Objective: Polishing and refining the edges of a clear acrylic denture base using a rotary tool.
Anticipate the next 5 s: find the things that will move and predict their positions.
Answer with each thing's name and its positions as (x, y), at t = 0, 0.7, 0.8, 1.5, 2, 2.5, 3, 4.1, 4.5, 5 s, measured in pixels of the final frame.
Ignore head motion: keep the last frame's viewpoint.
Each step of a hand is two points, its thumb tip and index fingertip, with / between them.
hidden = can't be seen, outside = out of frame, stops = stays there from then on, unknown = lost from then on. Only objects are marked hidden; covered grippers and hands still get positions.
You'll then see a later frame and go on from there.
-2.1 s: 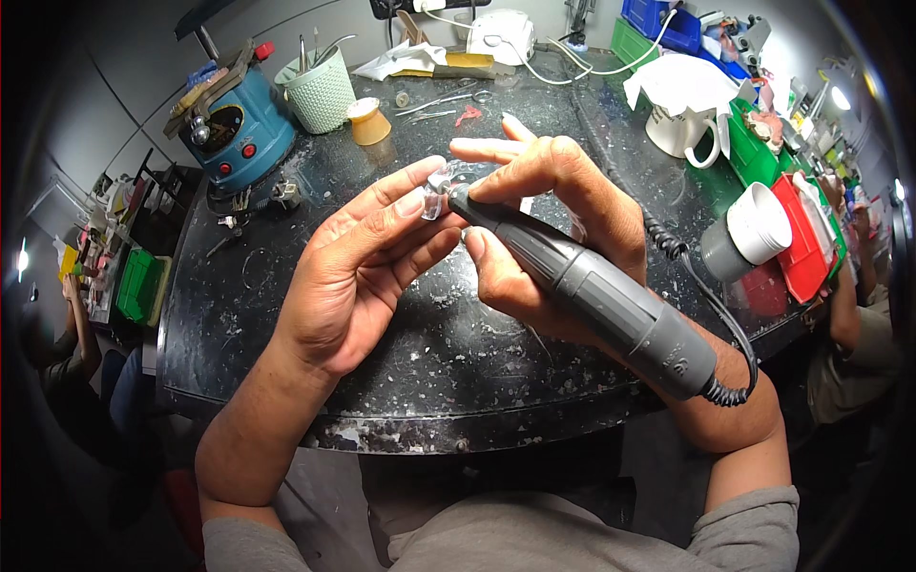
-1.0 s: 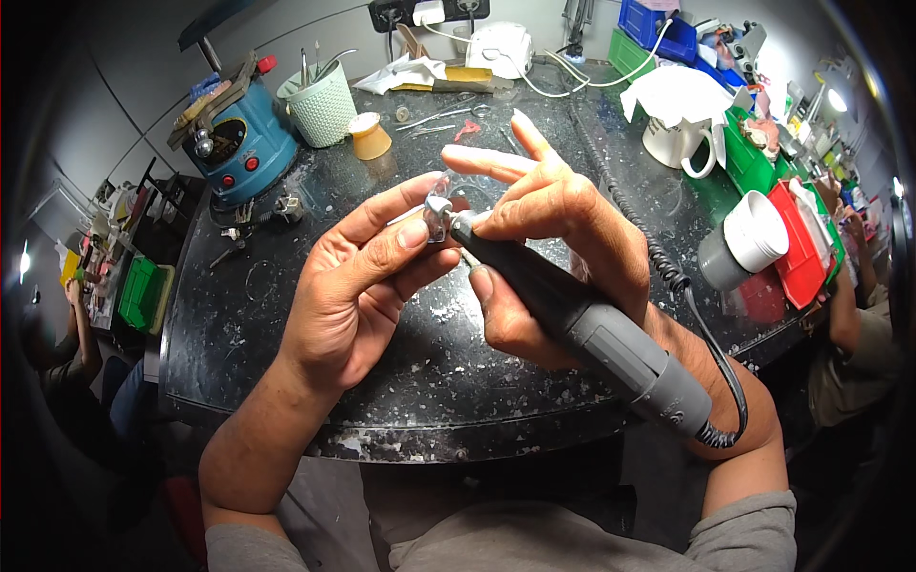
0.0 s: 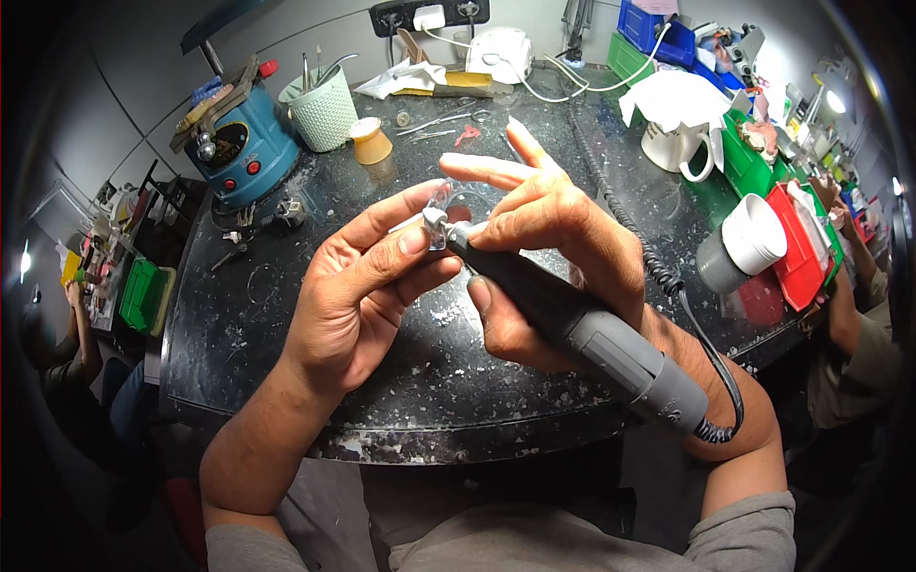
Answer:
gray rotary handpiece: (581, 325) (578, 332) (581, 329) (587, 330) (583, 330) (583, 330) (580, 331) (579, 328) (594, 311) (594, 276)
right hand: (476, 275)/(478, 241) (479, 277)/(479, 253) (482, 276)/(482, 250) (481, 279)/(485, 252) (488, 272)/(482, 250) (482, 276)/(484, 248) (483, 277)/(480, 247) (484, 275)/(480, 246) (501, 259)/(507, 206) (475, 224)/(480, 168)

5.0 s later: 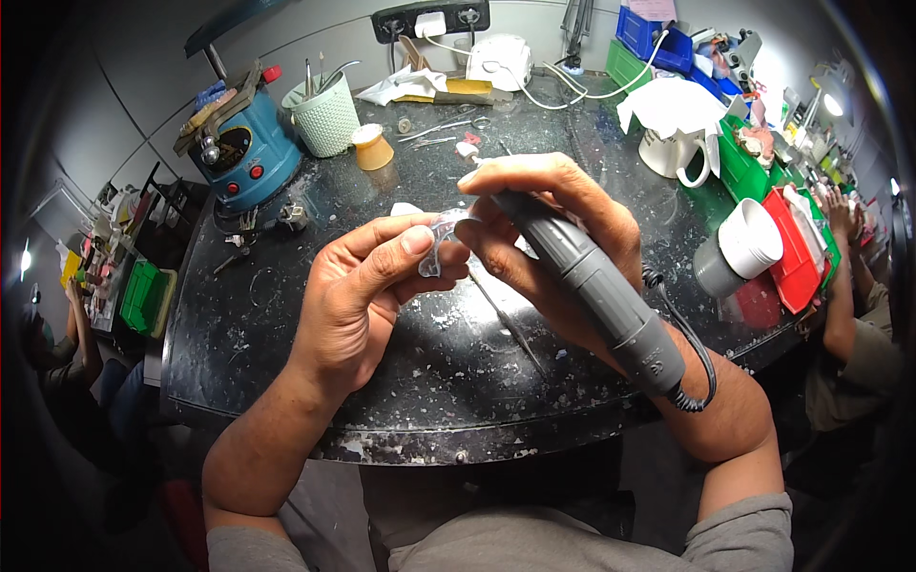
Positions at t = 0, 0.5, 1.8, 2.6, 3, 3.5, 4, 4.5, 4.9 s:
gray rotary handpiece: (590, 280) (593, 263) (573, 312) (573, 316) (574, 316) (573, 318) (578, 318) (621, 269) (582, 283)
left hand: (405, 243)/(438, 215) (407, 243)/(443, 215) (417, 241)/(440, 192) (426, 250)/(434, 189) (428, 259)/(432, 191) (427, 266)/(427, 190) (432, 271)/(421, 188) (436, 275)/(428, 189) (434, 257)/(451, 224)
right hand: (474, 231)/(479, 176) (482, 221)/(492, 152) (484, 265)/(481, 227) (483, 263)/(484, 225) (482, 268)/(482, 227) (479, 266)/(485, 229) (484, 263)/(488, 224) (500, 216)/(522, 154) (472, 239)/(478, 191)

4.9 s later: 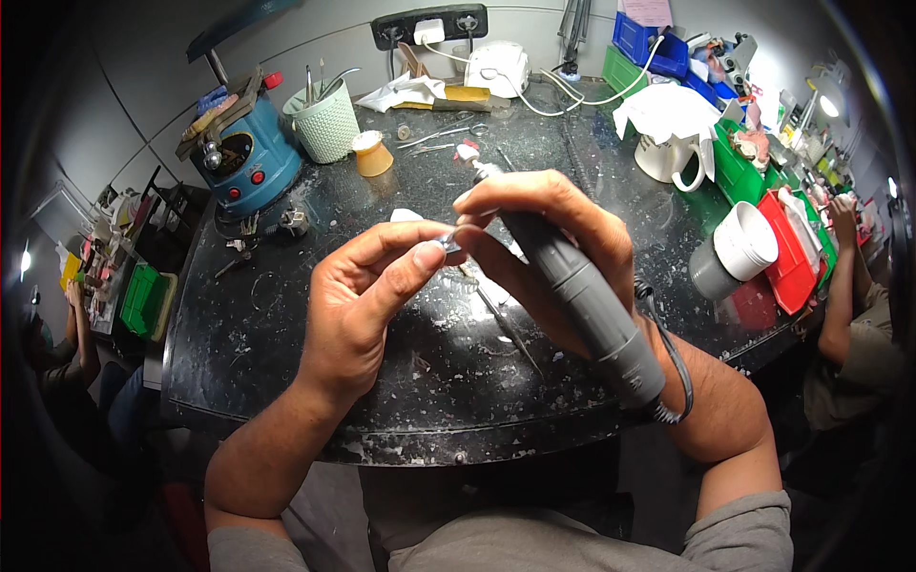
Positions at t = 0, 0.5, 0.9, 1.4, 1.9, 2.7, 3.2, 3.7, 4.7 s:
clear acrylic dental tray: (448, 242) (451, 240) (432, 236) (429, 237) (437, 243) (429, 243) (427, 246) (430, 242) (424, 227)
gray rotary handpiece: (578, 286) (602, 287) (579, 299) (572, 310) (576, 315) (575, 322) (568, 331) (577, 312) (584, 314)
left hand: (435, 261)/(451, 229) (424, 256)/(451, 220) (404, 244)/(433, 208) (412, 248)/(431, 206) (427, 266)/(432, 209) (431, 271)/(426, 219) (433, 273)/(424, 223) (440, 276)/(422, 227) (411, 252)/(415, 188)
right hand: (472, 244)/(477, 197) (490, 235)/(479, 177) (475, 261)/(468, 213) (481, 270)/(466, 226) (487, 274)/(468, 233) (484, 283)/(462, 239) (479, 287)/(457, 245) (490, 265)/(477, 218) (493, 267)/(481, 223)

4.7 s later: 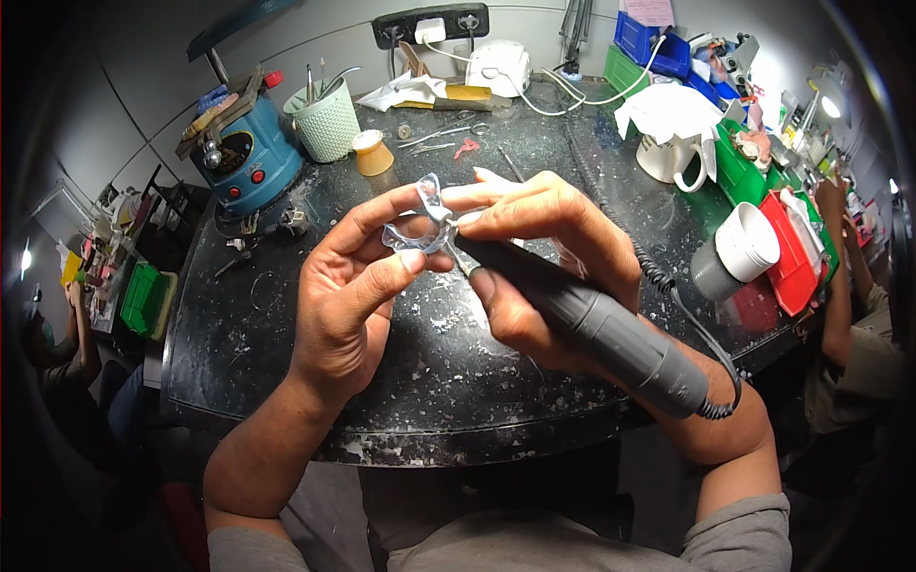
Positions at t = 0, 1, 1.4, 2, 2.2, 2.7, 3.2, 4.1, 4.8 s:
clear acrylic dental tray: (422, 226) (416, 255) (389, 260) (390, 261) (381, 260) (366, 238) (371, 230) (366, 229) (376, 234)
gray rotary handpiece: (584, 315) (578, 323) (573, 326) (579, 330) (576, 329) (617, 282) (587, 274) stops
left hand: (409, 251)/(413, 186) (429, 270)/(427, 215) (423, 268)/(429, 219) (424, 268)/(430, 221) (421, 266)/(427, 221) (393, 251)/(419, 230) (398, 252)/(406, 248) (395, 251)/(398, 234) (407, 259)/(405, 240)
right hand: (492, 267)/(479, 223) (478, 285)/(469, 232) (474, 294)/(455, 249) (483, 277)/(469, 253) (484, 280)/(470, 254) (506, 260)/(499, 209) (488, 278)/(477, 228) (498, 268)/(487, 223) (487, 278)/(469, 233)

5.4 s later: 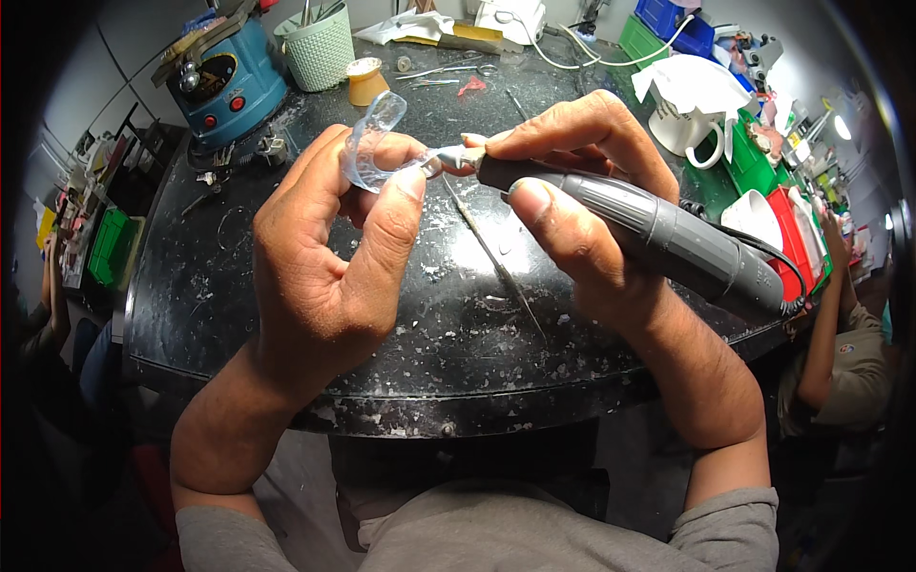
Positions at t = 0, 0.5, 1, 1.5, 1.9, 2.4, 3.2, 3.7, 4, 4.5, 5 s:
clear acrylic dental tray: (368, 153) (372, 156) (369, 152) (369, 153) (373, 153) (373, 156) (372, 159) (421, 123) (419, 123) (419, 134) (439, 139)
gray rotary handpiece: (641, 225) (640, 232) (640, 233) (643, 230) (637, 228) (639, 227) (649, 227) (637, 219) (639, 215) (642, 191) (654, 244)
right hand: (527, 209)/(506, 146) (521, 206)/(503, 155) (523, 208)/(511, 153) (522, 211)/(506, 154) (518, 209)/(501, 153) (519, 209)/(503, 155) (537, 201)/(513, 136) (482, 181)/(502, 95) (483, 175)/(501, 92) (515, 150)/(515, 82) (546, 182)/(561, 107)

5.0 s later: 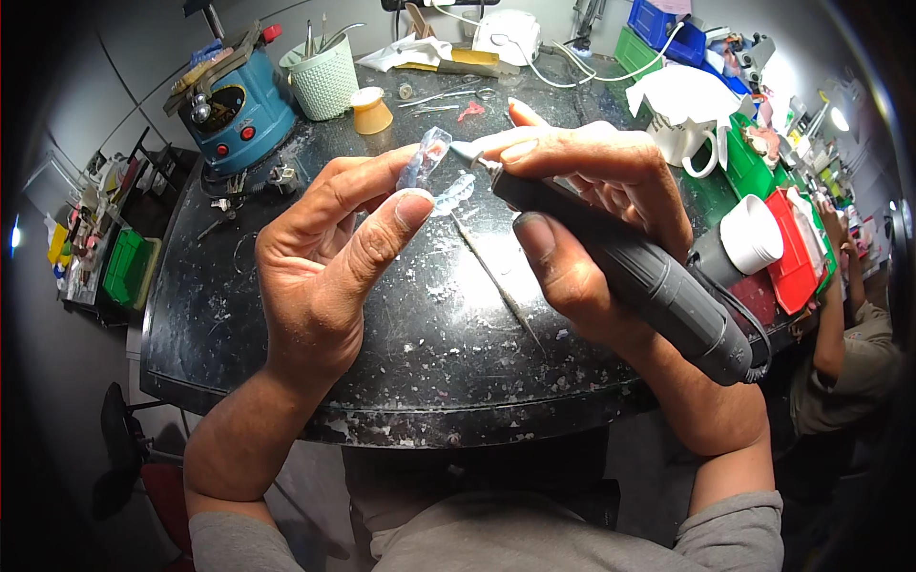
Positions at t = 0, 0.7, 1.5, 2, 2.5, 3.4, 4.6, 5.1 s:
clear acrylic dental tray: (429, 174) (426, 175) (424, 169) (426, 171) (424, 173) (453, 179) (411, 147) (406, 157)
gray rotary handpiece: (630, 260) (626, 268) (633, 265) (622, 272) (629, 265) (632, 231) (555, 318) (542, 339)
left hand: (414, 217)/(419, 152) (425, 228)/(417, 162) (422, 222)/(415, 160) (425, 223)/(418, 158) (410, 209)/(399, 168) (417, 215)/(416, 172) (424, 223)/(398, 185) (431, 223)/(396, 197)
right hand: (529, 208)/(535, 140) (508, 231)/(522, 161) (524, 234)/(523, 165) (505, 244)/(510, 178) (523, 221)/(517, 144) (525, 165)/(532, 96) (455, 269)/(447, 217) (453, 280)/(438, 228)

